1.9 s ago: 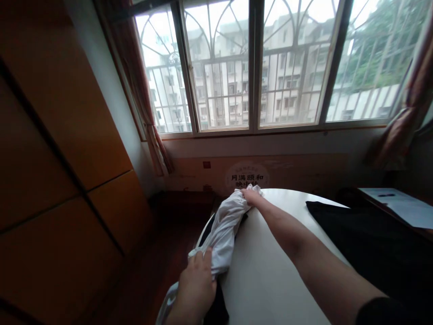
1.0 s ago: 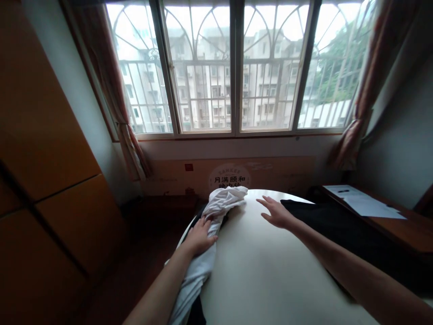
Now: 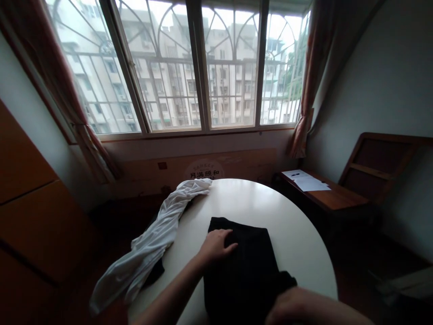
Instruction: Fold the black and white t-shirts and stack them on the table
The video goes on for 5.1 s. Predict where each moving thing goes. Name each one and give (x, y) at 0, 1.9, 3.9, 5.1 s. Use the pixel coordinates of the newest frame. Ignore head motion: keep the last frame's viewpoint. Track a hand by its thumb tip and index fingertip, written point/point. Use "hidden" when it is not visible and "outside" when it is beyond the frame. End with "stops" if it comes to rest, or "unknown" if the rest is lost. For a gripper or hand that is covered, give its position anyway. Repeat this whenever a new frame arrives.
black t-shirt with pink lettering: (244, 271) (262, 284) (257, 225) (211, 211)
left hand: (236, 247)/(235, 236) (166, 278)/(165, 270) (194, 248)/(199, 220) (172, 252)/(191, 231)
right hand: outside (355, 252)/(345, 238) (321, 252)/(304, 225) unknown

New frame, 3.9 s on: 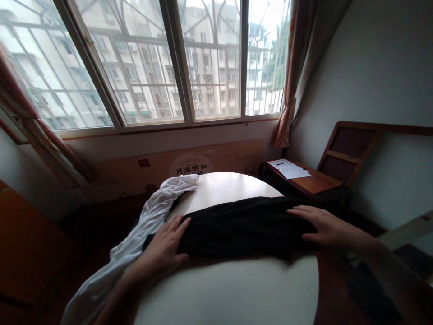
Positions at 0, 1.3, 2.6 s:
black t-shirt with pink lettering: (244, 228) (208, 217) (147, 226)
left hand: (181, 252)/(186, 221) (154, 263)/(175, 236) (126, 274)/(123, 255)

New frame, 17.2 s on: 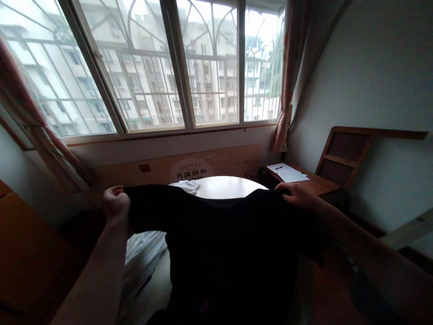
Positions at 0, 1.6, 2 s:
black t-shirt with pink lettering: (230, 262) (226, 240) (223, 227)
right hand: (282, 196)/(275, 192) (265, 198)/(262, 199) (253, 174)/(252, 173)

